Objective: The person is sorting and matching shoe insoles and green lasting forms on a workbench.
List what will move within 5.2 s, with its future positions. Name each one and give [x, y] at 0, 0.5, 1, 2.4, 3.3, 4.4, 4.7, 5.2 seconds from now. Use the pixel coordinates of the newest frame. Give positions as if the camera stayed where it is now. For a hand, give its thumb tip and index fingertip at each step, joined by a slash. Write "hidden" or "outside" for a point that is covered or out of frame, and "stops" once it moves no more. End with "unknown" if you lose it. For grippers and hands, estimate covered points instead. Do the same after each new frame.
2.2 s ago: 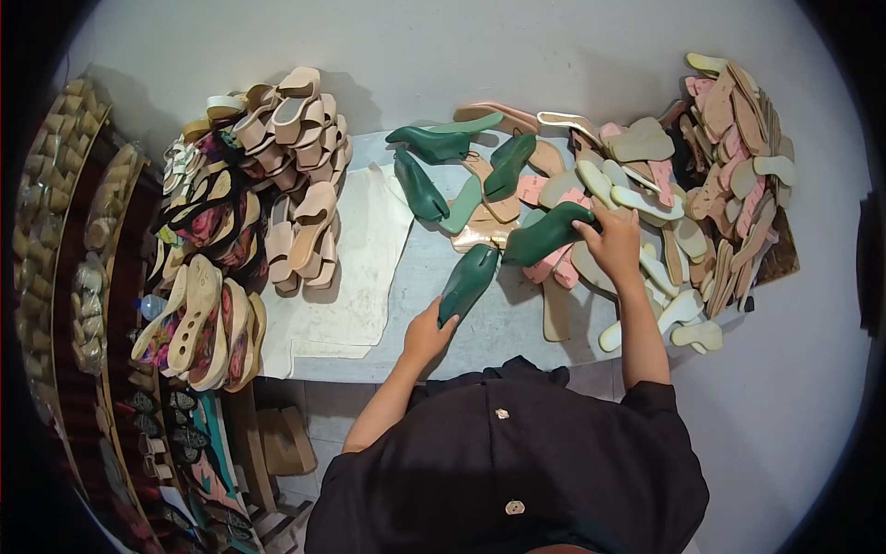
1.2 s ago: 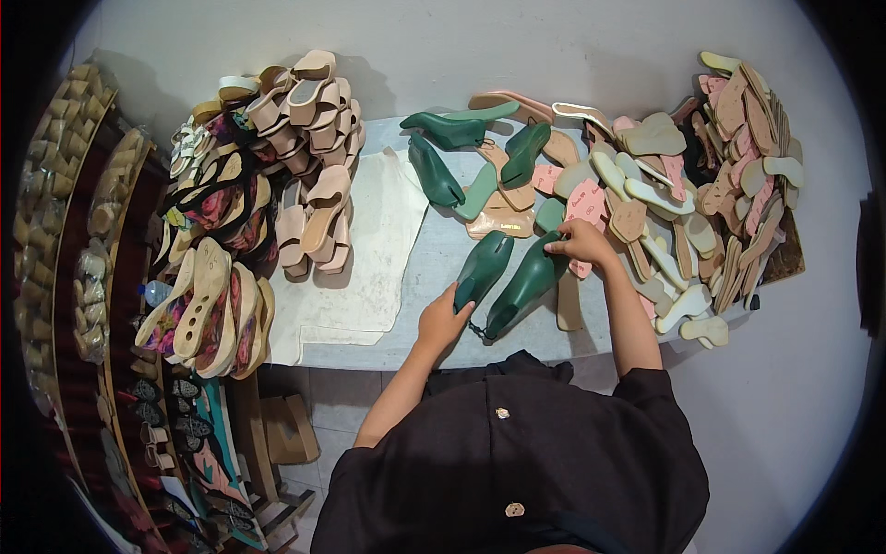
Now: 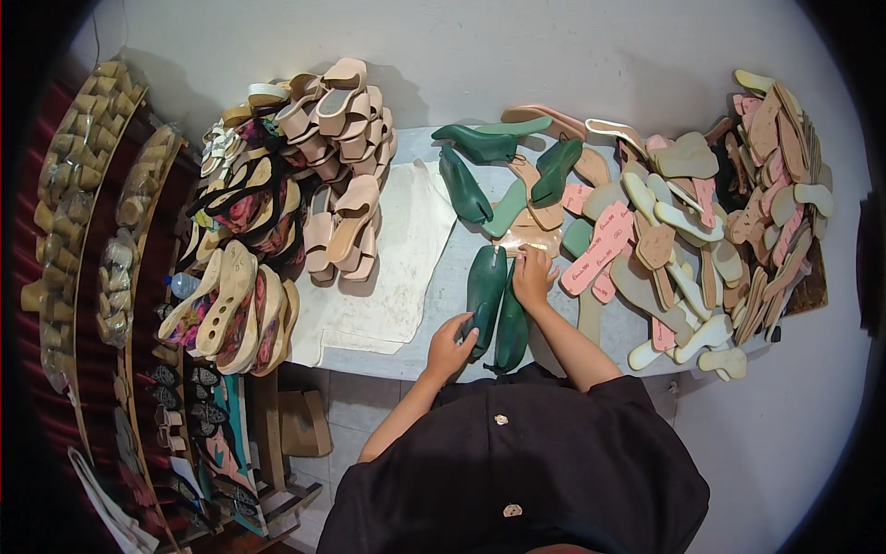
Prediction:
green shoe last: [485, 295] [483, 300] [481, 304] [483, 296] [479, 291] [415, 197] stops
green shoe last: [512, 325] [515, 308] [515, 308] [515, 308] [515, 294] [448, 193] [455, 200] [455, 200]
green shoe last: [464, 187] [464, 187] [456, 183] [521, 218] stops
green shoe last: [478, 143] [478, 143] [478, 143] [478, 143] [478, 143] [478, 143] [472, 142] [502, 140]
left hand: [476, 333]/[469, 314] [482, 292]/[472, 270] [456, 277]/[439, 256] [495, 329]/[467, 295] [490, 324]/[479, 300] [433, 225]/[408, 211] [437, 225]/[414, 205] [435, 222]/[413, 205]
right hand: [519, 258]/[521, 250] [498, 237]/[507, 218] [460, 230]/[480, 192] [530, 298]/[550, 273] [495, 332]/[532, 297] [443, 200]/[459, 161] [470, 158]/[484, 136] [499, 154]/[515, 139]

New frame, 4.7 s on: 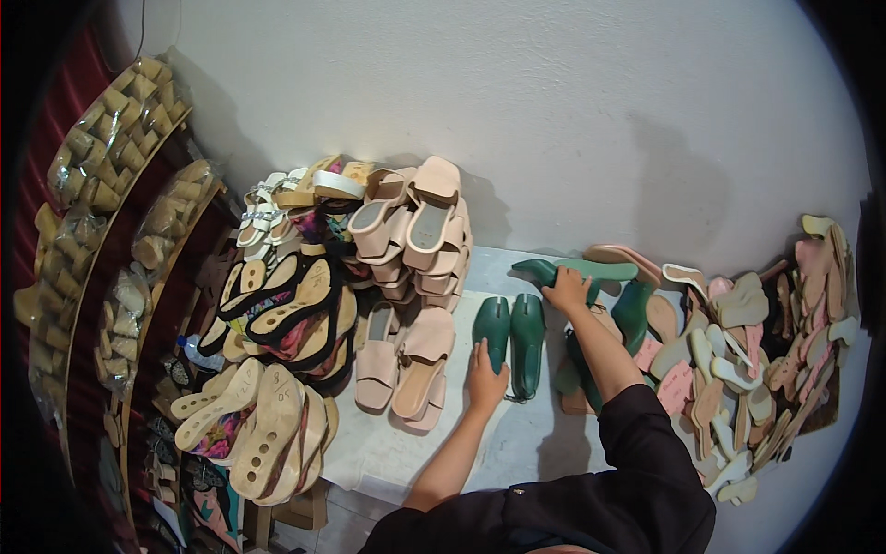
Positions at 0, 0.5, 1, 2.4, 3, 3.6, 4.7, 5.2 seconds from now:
green shoe last: [491, 332] [489, 330] [487, 328] [487, 259] [481, 275] stops
green shoe last: [526, 342] [526, 342] [524, 339] [517, 268] [514, 280] stops
green shoe last: [580, 367] [580, 367] [580, 367] [580, 367] [588, 359] [569, 450] [629, 440] [640, 451]
green shoe last: [550, 276] [580, 277] [597, 301] stops
left hand: [504, 366]/[482, 340] [503, 364]/[483, 341] [502, 360]/[482, 340] [487, 286]/[490, 282] [528, 375]/[530, 370] [556, 441]/[562, 406] [599, 450]/[580, 420] [543, 437]/[537, 425]
right hand: [544, 292]/[561, 268] [573, 291]/[593, 277] [521, 386]/[538, 345] [502, 316]/[521, 273] [583, 388]/[607, 361] [584, 444]/[572, 417] [619, 422]/[629, 400] [630, 344]/[650, 333]

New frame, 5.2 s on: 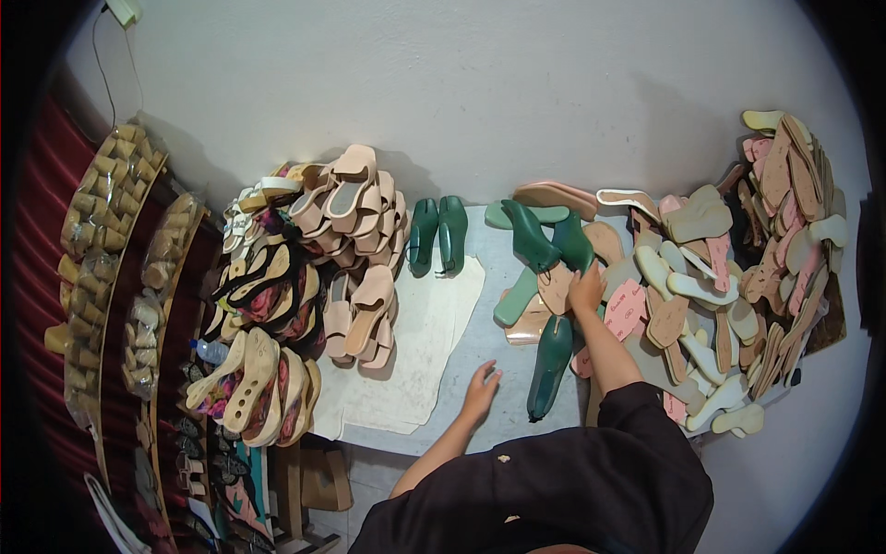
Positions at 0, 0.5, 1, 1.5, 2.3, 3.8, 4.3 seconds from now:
green shoe last: [551, 364] [551, 364] [551, 364] [551, 364] [548, 368] [491, 360] [438, 265]
green shoe last: [530, 238] [523, 235] [531, 232] [488, 337] [518, 356] [474, 331] [416, 225]
left hand: [499, 373]/[496, 363] [504, 351]/[504, 343] [481, 341]/[484, 335] [501, 361]/[472, 332] [528, 381]/[501, 348] [485, 360]/[475, 340] [425, 246]/[406, 235]
right hand: [577, 274]/[596, 259] [530, 260]/[543, 231] [542, 260]/[542, 247] [495, 388]/[507, 357] [526, 402]/[563, 367] [503, 379]/[516, 340] [464, 282]/[476, 248]

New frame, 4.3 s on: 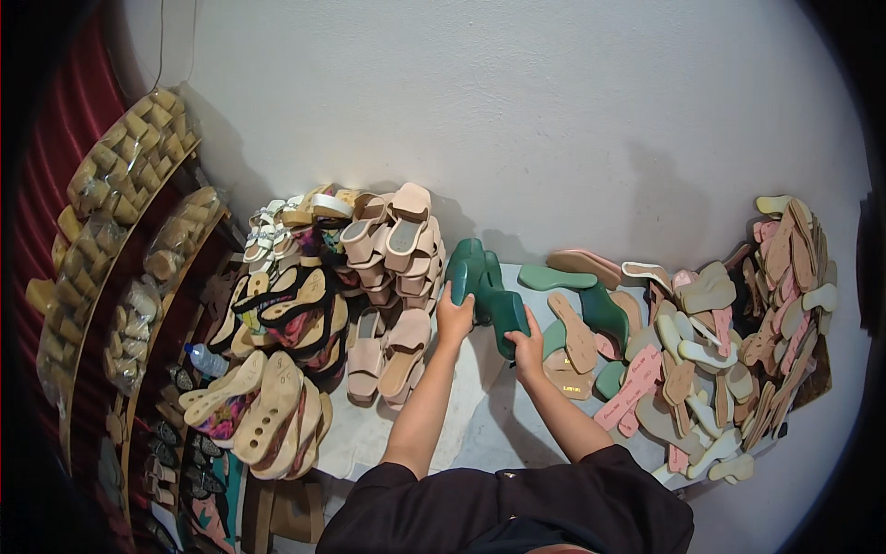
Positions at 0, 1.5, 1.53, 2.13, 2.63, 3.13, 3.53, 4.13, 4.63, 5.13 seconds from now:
green shoe last: [507, 320] [486, 260] [488, 258] [487, 266] stops
right hand: [508, 337]/[521, 306] [462, 293]/[483, 261] [463, 292]/[484, 259] [473, 293]/[494, 266] [470, 294]/[499, 265] [484, 288]/[502, 270] [476, 286]/[493, 267] [470, 298]/[499, 268] [478, 293]/[506, 270] [471, 285]/[495, 265]

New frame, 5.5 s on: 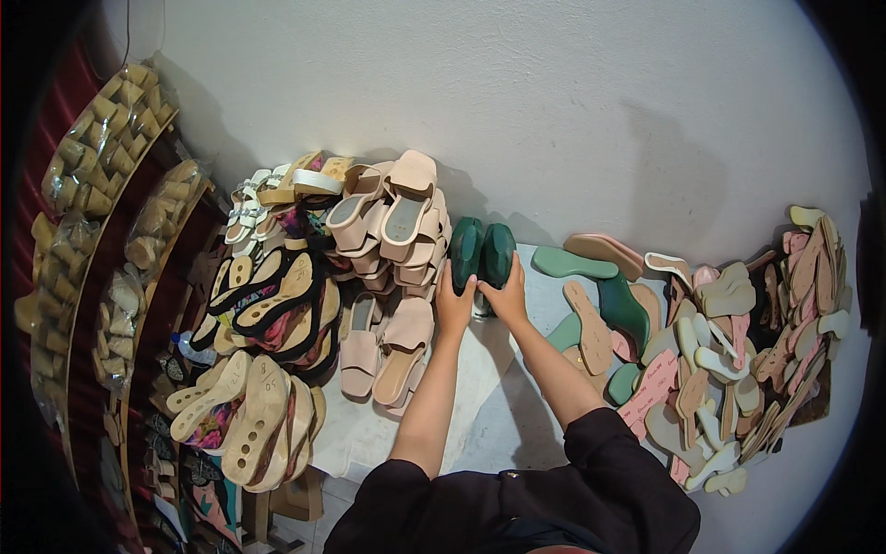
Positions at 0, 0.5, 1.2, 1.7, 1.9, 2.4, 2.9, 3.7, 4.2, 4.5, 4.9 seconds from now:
pink and grey insole: [649, 391] [649, 391] [649, 391] [649, 391] [649, 391] [646, 394] [644, 392] [675, 422] [663, 431] [684, 407] [670, 414]
left hand: [473, 278]/[449, 262] [469, 277]/[454, 262] [464, 281]/[445, 266] [516, 371]/[507, 347] [542, 401]/[539, 377] [611, 425]/[604, 398] [611, 426]/[601, 406] [633, 457]/[639, 440] [628, 463]/[624, 438] [626, 393]/[632, 365] [621, 344]/[637, 324]
right hand: [480, 282]/[516, 252] [484, 263]/[509, 252] [475, 289]/[514, 255] [573, 387]/[599, 368] [610, 421]/[631, 407] [665, 441]/[681, 425] [674, 425]/[691, 404] [661, 427]/[673, 402] [661, 437]/[665, 421] [679, 420]/[699, 401] [655, 423]/[665, 404]

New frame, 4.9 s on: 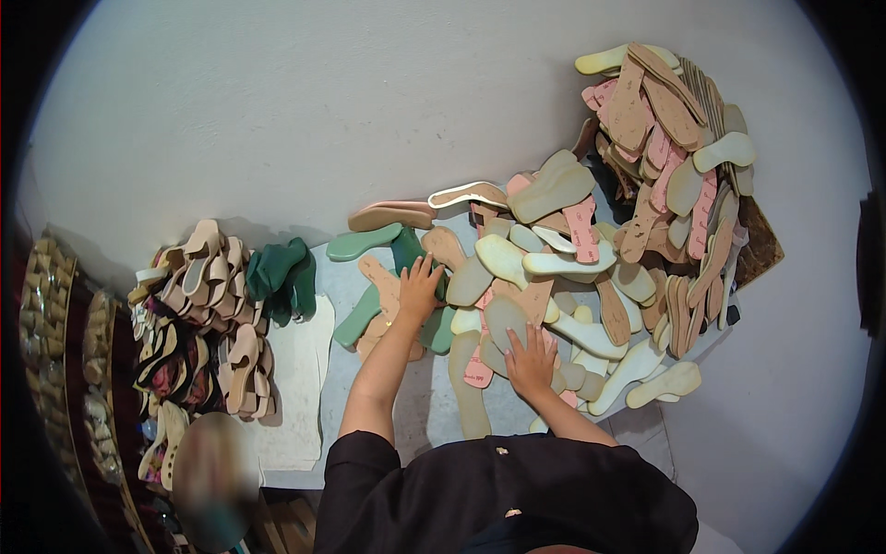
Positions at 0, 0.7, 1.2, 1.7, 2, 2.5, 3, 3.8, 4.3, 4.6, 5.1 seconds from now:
green shoe last: [408, 251] [416, 270] [403, 280] [460, 358] [455, 384] [364, 402] [294, 372] [287, 357] [286, 362] stops
left hand: [435, 291]/[440, 266] [410, 278]/[414, 265] [409, 282]/[392, 269] [450, 339]/[430, 338] [446, 365]/[431, 360] [334, 388]/[331, 376] [300, 405]/[297, 388] [315, 405]/[297, 391] [306, 407]/[290, 395] [309, 416]/[291, 404] [327, 418]/[312, 405]
right hand: [510, 355]/[511, 332] [505, 358]/[507, 335] [502, 358]/[508, 334] [473, 401]/[492, 346] [471, 426]/[476, 372] [381, 430]/[386, 386] [301, 382]/[320, 358] [293, 379]/[313, 349] [294, 378]/[310, 351] [314, 384]/[321, 364] [408, 381]/[412, 366]

